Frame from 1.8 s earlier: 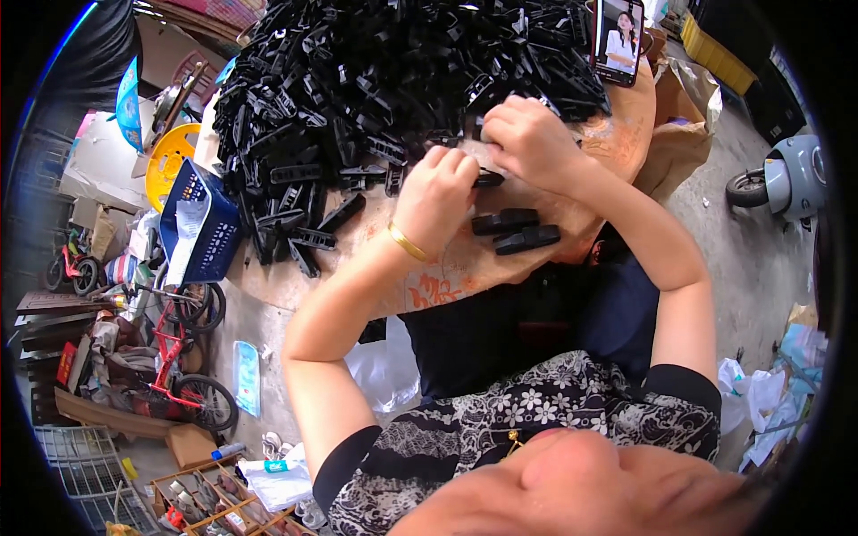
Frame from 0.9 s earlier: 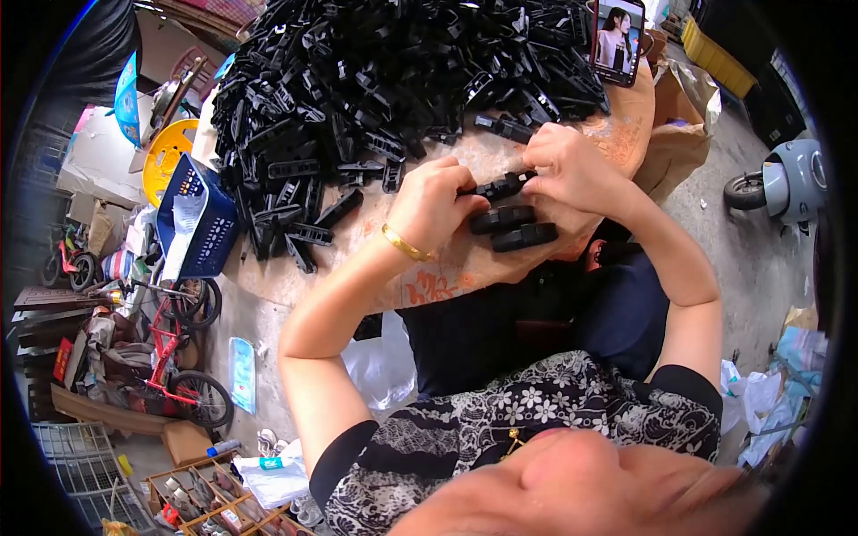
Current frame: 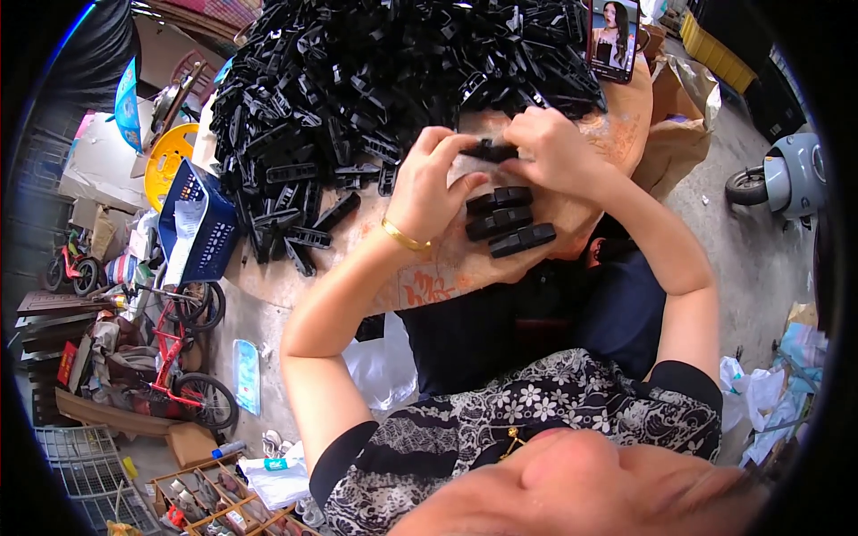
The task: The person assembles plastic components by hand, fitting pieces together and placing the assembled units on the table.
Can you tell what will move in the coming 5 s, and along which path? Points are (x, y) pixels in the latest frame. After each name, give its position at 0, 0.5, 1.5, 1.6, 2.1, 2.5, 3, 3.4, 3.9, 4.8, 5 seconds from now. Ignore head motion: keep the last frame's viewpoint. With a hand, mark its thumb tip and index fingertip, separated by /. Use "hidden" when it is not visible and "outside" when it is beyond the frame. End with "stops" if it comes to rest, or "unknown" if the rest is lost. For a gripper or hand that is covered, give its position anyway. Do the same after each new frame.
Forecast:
black plastic clip: (488, 150) (496, 177) (464, 172) (475, 180) (476, 181) (487, 179) (525, 242) stops
black plastic clip: hidden hidden hidden hidden hidden hidden hidden (445, 158) (459, 186) (469, 207) (479, 198)
left hand: (483, 179)/(474, 156) (471, 186)/(474, 174) (449, 181)/(460, 155) (464, 186)/(466, 167) (476, 192)/(468, 176) (472, 191)/(461, 179) (404, 189)/(378, 151) (463, 171)/(451, 145) (452, 153)/(448, 173) (489, 188)/(458, 150) (495, 214)/(479, 170)
right hand: (509, 162)/(511, 144) (500, 163)/(490, 154) (507, 160)/(514, 141) (506, 155)/(501, 137) (511, 178)/(503, 161) (517, 178)/(515, 165) (522, 162)/(515, 149) (508, 131)/(498, 117) (519, 165)/(520, 146) (528, 173)/(528, 156) (522, 174)/(525, 157)

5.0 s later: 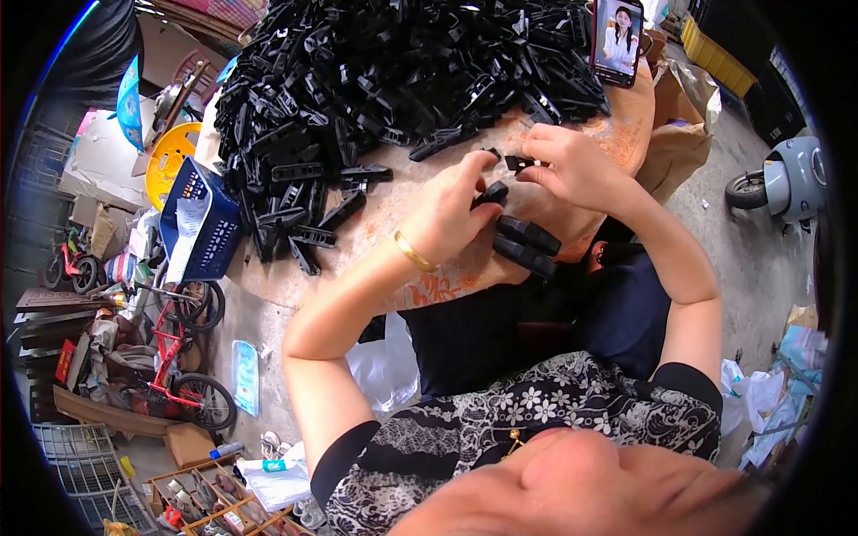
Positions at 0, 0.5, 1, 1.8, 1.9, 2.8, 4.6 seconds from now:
black plastic clip: (488, 197) (488, 194) (509, 234) stops
small black plastic cap: (519, 163) (507, 184) hidden hidden hidden hidden hidden
left hand: (499, 215)/(484, 172) (470, 207)/(463, 191) (458, 172)/(445, 151) (497, 208)/(486, 188) (498, 213)/(492, 200) (485, 201)/(476, 187) (489, 203)/(478, 190)
right hand: (526, 176)/(529, 159) (514, 192)/(513, 178) (497, 183)/(487, 163) (538, 175)/(542, 159) (535, 183)/(538, 165) (539, 187)/(538, 171) (550, 186)/(550, 167)

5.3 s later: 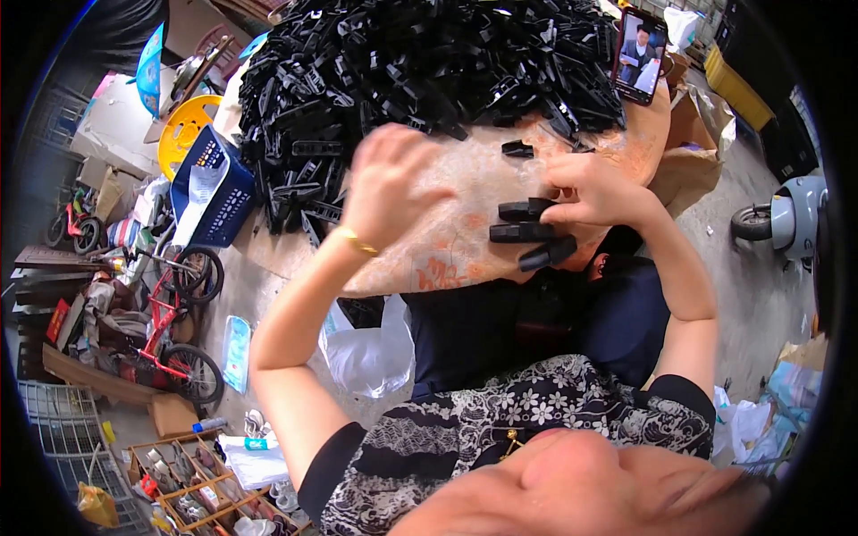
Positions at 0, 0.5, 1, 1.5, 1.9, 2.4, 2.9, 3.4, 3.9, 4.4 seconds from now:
black plastic clip: hidden hidden hidden (513, 142) (512, 167) (514, 169) (528, 181) (526, 175) (529, 180) (550, 208)
small black plastic cap: (517, 149) (513, 157) (525, 174) (552, 170) (536, 169) hidden hidden hidden hidden hidden
left hand: (450, 194)/(435, 148) (368, 172)/(323, 150) (448, 160)/(415, 127) (513, 151)/(500, 135) (507, 173)/(510, 156) (503, 175)/(505, 160) (509, 186)/(509, 171) (506, 183)/(501, 171) (514, 194)/(508, 174) (493, 184)/(510, 158)
right hand: (550, 217)/(560, 197) (514, 166)/(515, 149) (529, 187)/(519, 162) (560, 182)/(566, 163) (550, 178)/(557, 162) (541, 164)/(547, 153) (540, 148)/(527, 126) (555, 180)/(560, 162) (550, 188)/(557, 172) (526, 131)/(512, 111)

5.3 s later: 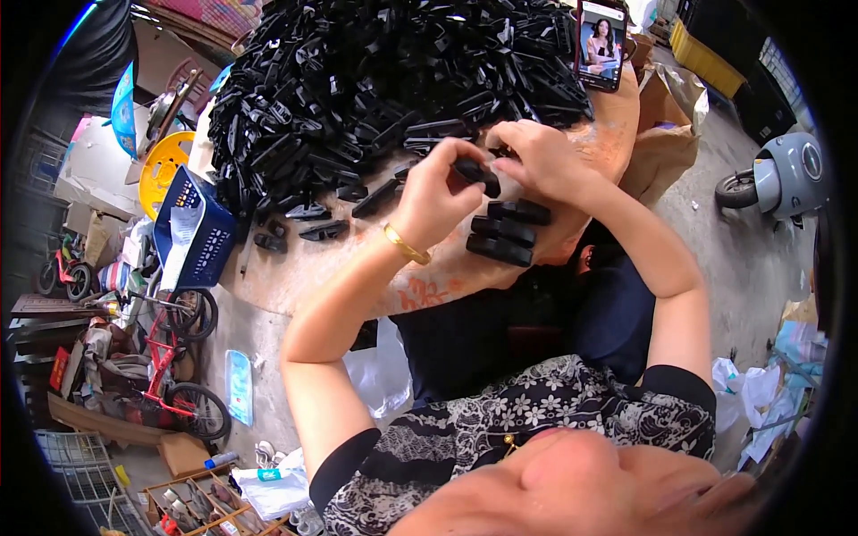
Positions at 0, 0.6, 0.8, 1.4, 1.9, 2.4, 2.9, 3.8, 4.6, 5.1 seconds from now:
black plastic clip: (477, 176) (480, 184) (472, 187) (479, 186) (482, 187) (493, 189) (513, 231) stops
black plastic clip: hidden hidden hidden hidden hidden hidden hidden (484, 185) (467, 188) (490, 190)
left hand: (480, 188)/(480, 158) (477, 200)/(478, 174) (479, 190)/(478, 168) (463, 187)/(465, 171) (464, 195)/(457, 180) (478, 193)/(471, 180) (440, 164)/(441, 137) (471, 189)/(468, 176) (455, 187)/(460, 167) (470, 197)/(466, 181)
right hand: (502, 165)/(498, 145) (518, 183)/(508, 163) (525, 191)/(520, 172) (508, 183)/(498, 163) (519, 183)/(512, 166) (505, 192)/(498, 177) (476, 137)/(452, 114) (505, 152)/(485, 122) (527, 200)/(522, 183) (524, 190)/(520, 175)

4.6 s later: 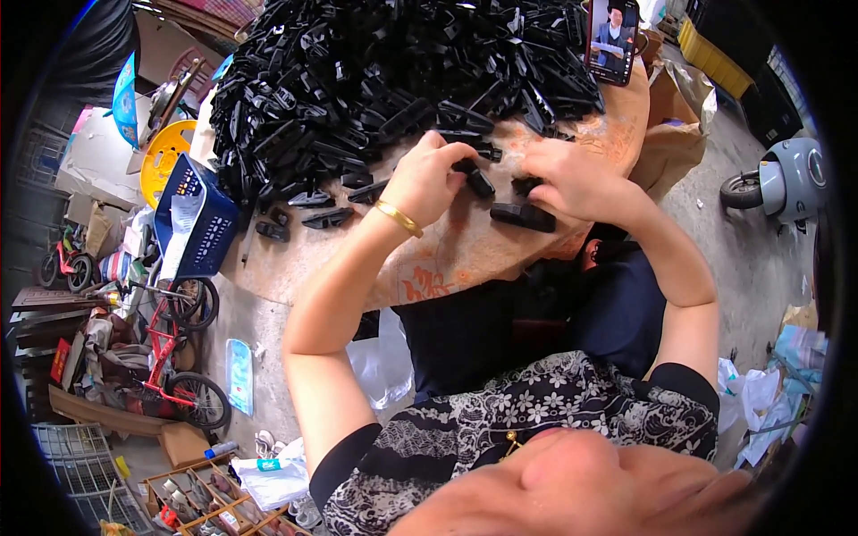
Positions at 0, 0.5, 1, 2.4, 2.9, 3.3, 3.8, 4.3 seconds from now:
black plastic clip: (475, 178) (497, 180) (510, 255) stops
black plastic clip: hidden hidden hidden (468, 177) (492, 173) (492, 172) (497, 174) (535, 230)
left hand: (461, 177)/(467, 156) (477, 188)/(473, 171) (449, 141)/(444, 121) (465, 166)/(468, 153) (486, 184)/(479, 168) (472, 187)/(466, 174) (482, 192)/(478, 173) (382, 202)/(385, 174)
right hand: (535, 192)/(530, 175) (532, 182)/(529, 166) (492, 163)/(492, 141) (528, 152)/(506, 138) (535, 170)/(530, 151) (526, 170)/(526, 155) (513, 180)/(504, 166) (479, 198)/(458, 179)

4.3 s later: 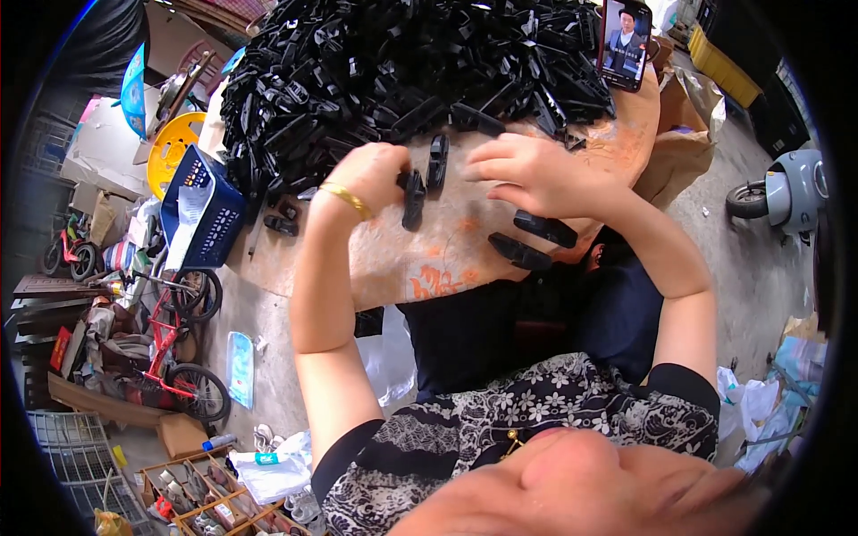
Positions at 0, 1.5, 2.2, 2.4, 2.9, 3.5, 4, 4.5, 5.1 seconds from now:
black plastic clip: (413, 198) (507, 182) (515, 181) (515, 181) (528, 216) stops
left hand: (396, 198)/(400, 170) (489, 185)/(490, 164) (494, 194)/(484, 178) (498, 194)/(488, 178) (444, 171)/(423, 137) (479, 187)/(486, 168) (491, 193)/(494, 169) (480, 196)/(473, 174) (487, 191)/(480, 171)
right hand: (493, 198)/(473, 178) (536, 149)/(535, 145) (545, 180)/(545, 163) (540, 184)/(539, 169) (526, 160)/(523, 141) (456, 63)/(447, 33) (487, 124)/(476, 94) (540, 166)/(531, 144) (513, 183)/(498, 167)

